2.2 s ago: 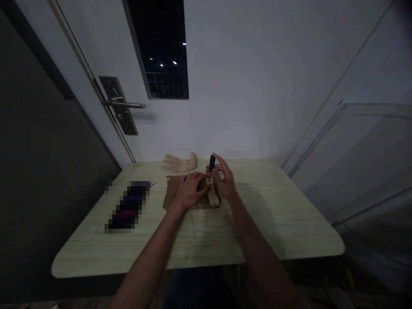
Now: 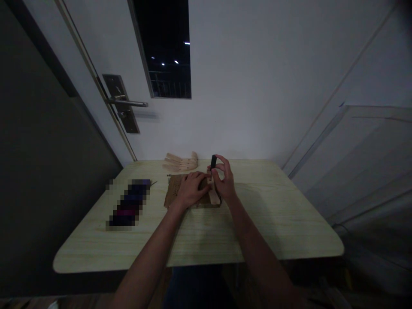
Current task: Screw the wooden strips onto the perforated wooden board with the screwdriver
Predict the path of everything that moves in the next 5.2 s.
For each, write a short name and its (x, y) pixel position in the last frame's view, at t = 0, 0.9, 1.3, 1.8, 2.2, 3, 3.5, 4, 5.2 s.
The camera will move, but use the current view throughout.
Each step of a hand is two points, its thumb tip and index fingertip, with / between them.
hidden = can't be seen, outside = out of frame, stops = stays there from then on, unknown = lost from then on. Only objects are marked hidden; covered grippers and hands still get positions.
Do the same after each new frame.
right hand: (213, 169)/(216, 156) (213, 169)/(216, 156) (212, 169)/(216, 155) (211, 169)/(218, 156) (214, 169)/(216, 156) (214, 169)/(217, 156) (210, 170)/(217, 157) (211, 171)/(218, 156) (212, 170)/(209, 165)

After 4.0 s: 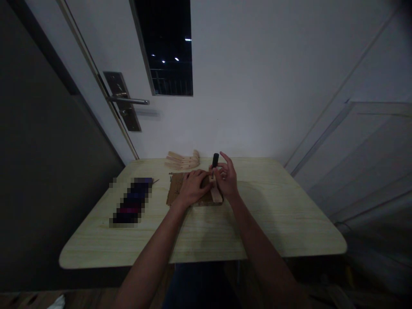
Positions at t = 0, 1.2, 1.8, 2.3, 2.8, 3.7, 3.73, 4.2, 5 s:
right hand: (213, 169)/(220, 154) (214, 168)/(211, 163) (209, 170)/(213, 163) (215, 167)/(216, 159) (213, 168)/(219, 153) (214, 168)/(216, 155) (214, 168)/(216, 155) stops

